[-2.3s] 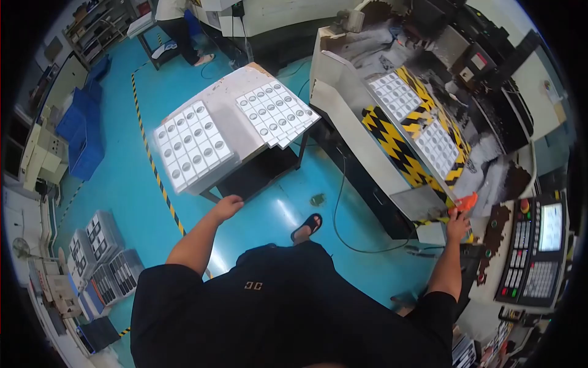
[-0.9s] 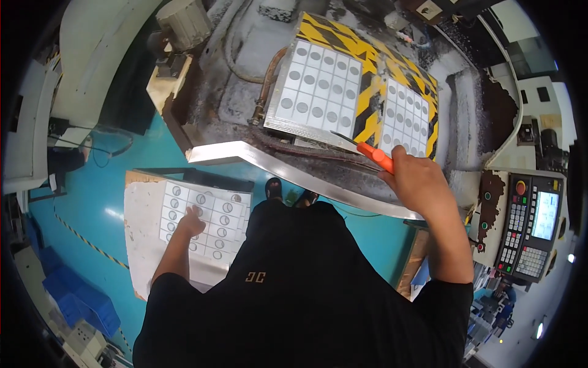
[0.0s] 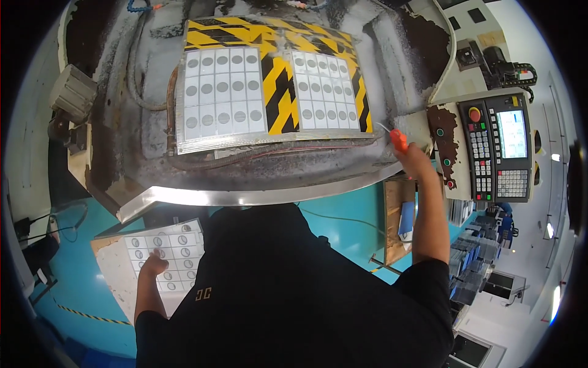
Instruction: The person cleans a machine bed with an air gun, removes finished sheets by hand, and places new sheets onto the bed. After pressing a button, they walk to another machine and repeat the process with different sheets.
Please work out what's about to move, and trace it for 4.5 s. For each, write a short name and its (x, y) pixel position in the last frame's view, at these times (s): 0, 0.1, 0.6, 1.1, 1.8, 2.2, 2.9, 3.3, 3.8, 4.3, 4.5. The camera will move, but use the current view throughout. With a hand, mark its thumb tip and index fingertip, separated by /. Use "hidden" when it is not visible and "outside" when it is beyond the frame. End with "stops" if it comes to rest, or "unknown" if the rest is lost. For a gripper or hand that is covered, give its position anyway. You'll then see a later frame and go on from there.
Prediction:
orange air gun: (398, 140) (368, 144) (371, 112) (319, 84) (326, 178) (232, 167) (264, 133) (223, 96) (315, 118) (412, 155) (422, 160)
right hand: (392, 155)/(404, 153) (371, 156)/(384, 151) (352, 119)/(362, 118) (316, 96)/(329, 96) (334, 187)/(343, 171) (250, 176)/(261, 159) (280, 130)/(292, 121) (230, 107)/(243, 102) (305, 140)/(318, 131) (406, 161)/(410, 159) (426, 148)/(431, 144)

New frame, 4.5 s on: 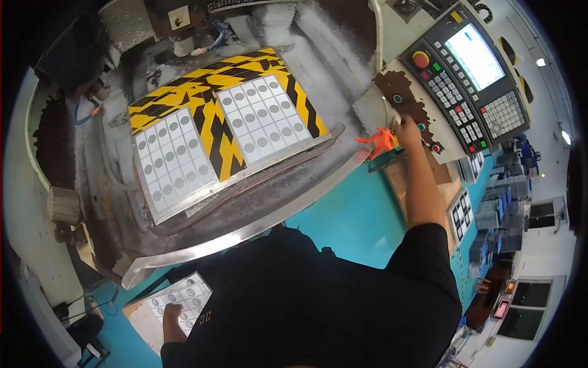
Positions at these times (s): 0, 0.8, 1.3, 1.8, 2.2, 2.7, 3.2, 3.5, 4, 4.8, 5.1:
orange air gun: (382, 141) (382, 141) (382, 141) (382, 141) (372, 136) (356, 130) (339, 124) (272, 310) (241, 173) (194, 220) (245, 210)
white sheet with grid of circles: (172, 156) (175, 158) (174, 158) (192, 141) (162, 281) outside outside stops
white sheet with grid of circles: (263, 117) (267, 115) (267, 115) (261, 163) hidden hidden hidden hidden hidden hidden hidden
left hand: (185, 309)/(177, 304) (160, 190)/(159, 191) (157, 195)/(156, 197) (164, 191)/(165, 167) (190, 318)/(164, 297) outside (229, 359)/(213, 358) (212, 306)/(210, 303) (221, 300)/(193, 306) (225, 301)/(195, 308) (225, 302)/(195, 309)
right hand: (395, 123)/(400, 116) (303, 121)/(314, 121) (302, 123)/(308, 127) (258, 139)/(249, 134) (232, 194)/(219, 184) (299, 213)/(296, 208) (350, 136)/(345, 127) (283, 311)/(282, 297) (248, 179)/(261, 166) (210, 220)/(216, 208) (262, 215)/(269, 201)

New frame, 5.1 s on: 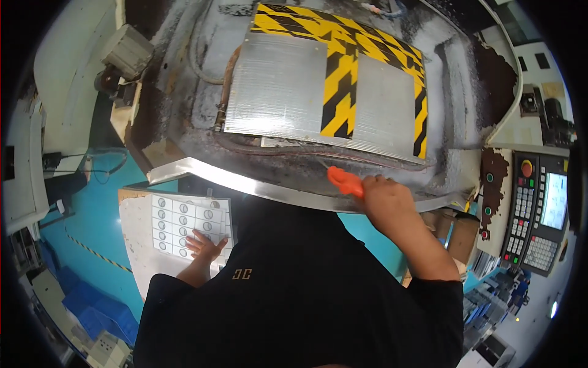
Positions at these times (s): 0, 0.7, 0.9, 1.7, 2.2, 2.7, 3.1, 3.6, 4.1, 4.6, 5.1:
orange air gun: (346, 182) (382, 140) (407, 106) (307, 101) (455, 161) (460, 206) stops
white sheet with grid of circles: (188, 226) (188, 226) (188, 226) (188, 226) (188, 226) (185, 228) (178, 238) (153, 236) (292, 107) (282, 94) (289, 65)
white sheet with grid of circles: hidden hidden hidden hidden hidden hidden (221, 229) (230, 267) (367, 106) (387, 104) (386, 99)
left hand: (227, 241)/(192, 230) (224, 240)/(190, 230) (224, 240)/(191, 229) (227, 238)/(193, 228) (217, 243)/(193, 234) (218, 257)/(222, 260) (201, 263)/(206, 264) (189, 286)/(183, 273) (205, 178)/(215, 182) (218, 129)/(222, 137) (242, 104)/(238, 110)
right hand: (357, 197)/(370, 189) (383, 155)/(396, 154) (403, 117)/(414, 121) (316, 112)/(330, 112) (446, 164)/(449, 166) (352, 232)/(354, 228) (251, 237)/(249, 222) (227, 241)/(213, 227) (395, 136)/(389, 128) (418, 129)/(414, 125) (336, 104)/(335, 103)

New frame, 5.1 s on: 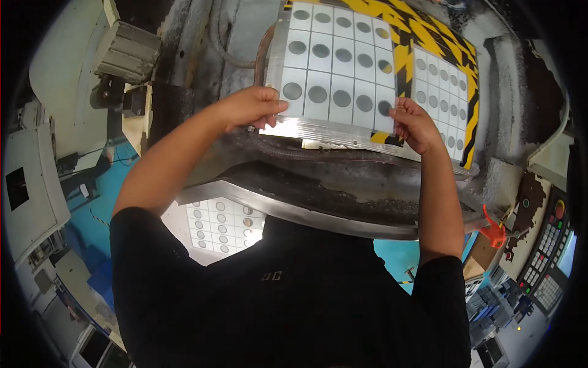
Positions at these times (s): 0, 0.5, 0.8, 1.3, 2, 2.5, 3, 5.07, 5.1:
white sheet with grid of circles: (340, 61) (332, 76) (335, 78) (334, 79) (331, 79) (330, 77) (330, 71) (323, 79) (323, 77)
left hand: (282, 106)/(277, 111) (266, 109)/(283, 81) unknown
right hand: (392, 110)/(390, 107) (374, 116)/(376, 114) (374, 116)/(377, 114) (374, 117)/(377, 115) (374, 117)/(377, 115) (374, 117)/(378, 115) (372, 119)/(376, 117) (362, 120)/(379, 94) (363, 120)/(379, 94)

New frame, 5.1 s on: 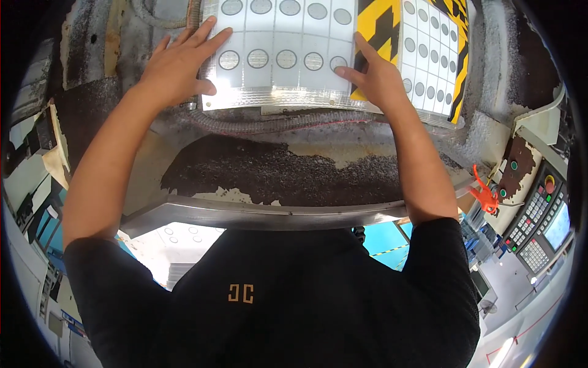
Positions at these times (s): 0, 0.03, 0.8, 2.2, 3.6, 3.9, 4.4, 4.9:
left hand: (202, 82)/(228, 32) (202, 81)/(228, 31) (176, 59)/(190, 18) (381, 83)/(398, 60) unknown
right hand: (340, 72)/(360, 39) (341, 72)/(360, 40) (464, 116)/(466, 78) (463, 92)/(456, 91) (452, 91)/(453, 89) stops

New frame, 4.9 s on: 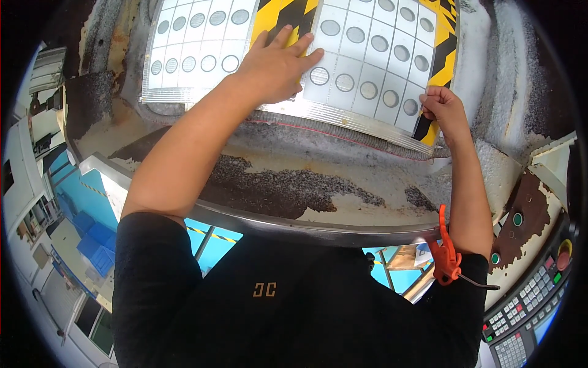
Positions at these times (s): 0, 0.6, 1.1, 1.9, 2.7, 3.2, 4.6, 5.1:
right hand: (422, 96)/(425, 94) (422, 97)/(425, 96) (421, 96)/(423, 95) (421, 97)/(424, 95) (421, 98)/(423, 95) (420, 94)/(433, 76) (406, 101)/(425, 72) (405, 99)/(423, 70)

